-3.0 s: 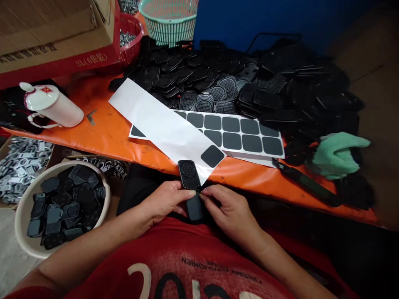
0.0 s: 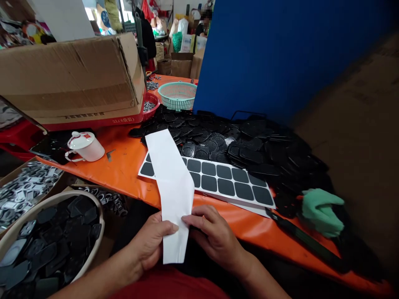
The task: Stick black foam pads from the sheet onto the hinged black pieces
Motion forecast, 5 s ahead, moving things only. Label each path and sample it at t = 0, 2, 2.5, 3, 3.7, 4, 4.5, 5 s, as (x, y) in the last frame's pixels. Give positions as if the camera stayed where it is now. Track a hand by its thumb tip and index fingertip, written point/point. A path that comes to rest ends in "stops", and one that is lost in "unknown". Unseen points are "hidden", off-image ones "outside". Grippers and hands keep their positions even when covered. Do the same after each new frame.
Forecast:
black foam pad: hidden (297, 151) (290, 149) (243, 181) (262, 181) (224, 183) (217, 175) (237, 232)
hinged black piece: hidden hidden (261, 183) (232, 225) (232, 216) (229, 253) (224, 226) (205, 227)
right hand: (193, 227)/(183, 218) (292, 183)/(300, 161) (281, 181)/(298, 157) (243, 217)/(249, 190) (246, 228)/(271, 197) (239, 250)/(237, 195) (223, 224)/(224, 187) (254, 231)/(255, 228)

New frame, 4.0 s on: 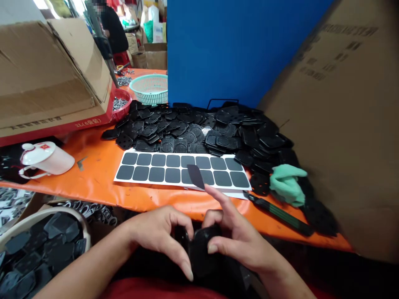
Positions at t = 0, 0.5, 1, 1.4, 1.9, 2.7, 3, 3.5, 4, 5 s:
black foam pad: (196, 176) (190, 169) (211, 222) (206, 238) (190, 241) (188, 239) (187, 238) stops
hinged black piece: (199, 249) (199, 220) (185, 223) (182, 220) (183, 221) stops
left hand: (192, 268)/(193, 239) (196, 241)/(190, 246) (175, 206)/(196, 224) (169, 204)/(191, 226) (170, 205)/(194, 226) (171, 205)/(194, 226) (171, 206)/(193, 225) (171, 207)/(194, 225) (170, 206)/(194, 226) (173, 211)/(192, 224)
right hand: (210, 243)/(207, 187) (199, 217)/(195, 181) (226, 219)/(226, 216) (216, 227)/(218, 229) (193, 225)/(199, 231) (190, 222)/(196, 228) (189, 223)/(195, 228) (189, 223)/(195, 228) (187, 224)/(194, 228) (189, 226)/(193, 230)

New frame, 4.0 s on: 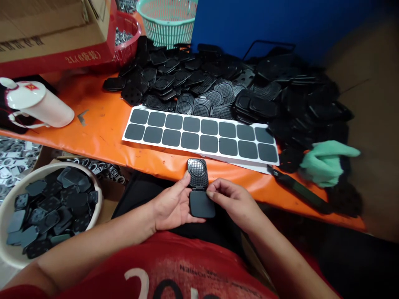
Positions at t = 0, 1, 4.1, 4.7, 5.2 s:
hinged black piece: hidden hidden (314, 154) (255, 159) (241, 162)
left hand: (187, 171)/(212, 193) (189, 177)/(210, 191) (196, 191)/(196, 179) (249, 174)/(247, 158) (240, 164)/(232, 164)
right hand: (207, 191)/(212, 195) (207, 193)/(210, 196) (346, 158)/(333, 146) (269, 168)/(267, 155) (263, 165)/(253, 154)

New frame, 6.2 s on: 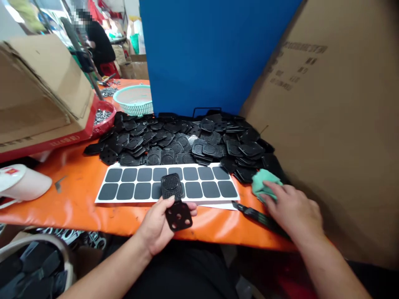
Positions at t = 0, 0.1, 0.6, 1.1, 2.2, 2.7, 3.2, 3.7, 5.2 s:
hinged black piece: (175, 201) (174, 200) (169, 192) (173, 195) (185, 210) (178, 215) (176, 209) (200, 190) (201, 192)
green cloth: (266, 184) (266, 189) (260, 192) (185, 213) (268, 191) stops
sheet of black foam pads: (163, 184) (163, 184) (163, 184) (163, 184) (163, 184) (163, 184) (163, 184) (163, 184) (157, 190)
black foam pad: (108, 192) (108, 192) (108, 192) (108, 192) (108, 192) (108, 192) (108, 192) (108, 192) (105, 203)
left hand: (175, 197)/(181, 200) (172, 193)/(179, 195) (169, 186)/(176, 185) (180, 206)/(191, 211) (190, 212)/(195, 213) (182, 213)/(187, 210) (180, 223)/(183, 210) (114, 204)/(100, 189) (91, 209)/(92, 211)
right hand: (265, 191)/(265, 184) (272, 189)/(270, 186) (265, 186)/(265, 185) (188, 203)/(180, 196) (197, 208)/(190, 207) (179, 201)/(184, 212) (179, 196)/(184, 204) (195, 180)/(199, 168) (132, 212)/(126, 208)

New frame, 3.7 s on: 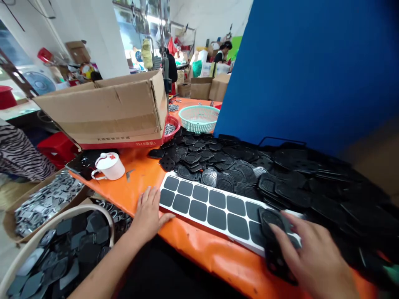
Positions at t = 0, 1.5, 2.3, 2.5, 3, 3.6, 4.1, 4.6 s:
hinged black piece: (277, 241) (278, 244) (278, 244) (278, 244) (278, 244) (278, 244) (277, 244) (272, 270)
sheet of black foam pads: (217, 210) (224, 217) (232, 220) (232, 218) (233, 219) (220, 216) (225, 217) (225, 217)
black foam pad: (166, 198) (167, 207) (185, 213) (188, 216) (195, 214) (209, 214) (306, 251) outside
left hand: (168, 209)/(159, 190) (160, 209)/(159, 211) (176, 212)/(177, 217) (177, 211)/(180, 214) (176, 212)/(177, 217) (151, 209)/(147, 208) (261, 273)/(248, 256) (280, 281)/(276, 280)
right hand: (273, 226)/(278, 211) (194, 230)/(187, 222) (186, 207)/(181, 206) (184, 212)/(180, 209) (191, 208)/(181, 199) (231, 220)/(221, 214) (305, 275)/(333, 256) outside

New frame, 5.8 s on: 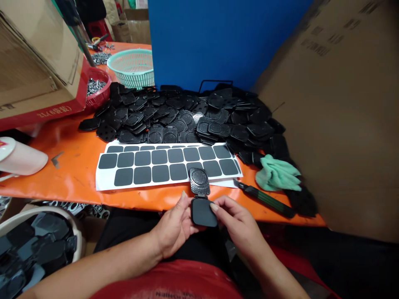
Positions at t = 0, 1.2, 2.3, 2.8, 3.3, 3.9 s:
hinged black piece: (201, 197) (199, 196) (198, 197) (198, 196) (195, 196) (192, 192)
black foam pad: (204, 213) (202, 212) (202, 213) (201, 212) (197, 211) (193, 208)
left hand: (187, 192)/(206, 201) (187, 191)/(208, 201) (181, 189)/(208, 201) (180, 188)/(208, 200) (199, 208)/(204, 203) (198, 207)/(197, 200)
right hand: (211, 203)/(214, 213) (209, 203)/(213, 212) (208, 202)/(214, 212) (208, 202)/(213, 212) (208, 205)/(209, 213) (205, 195)/(203, 205)

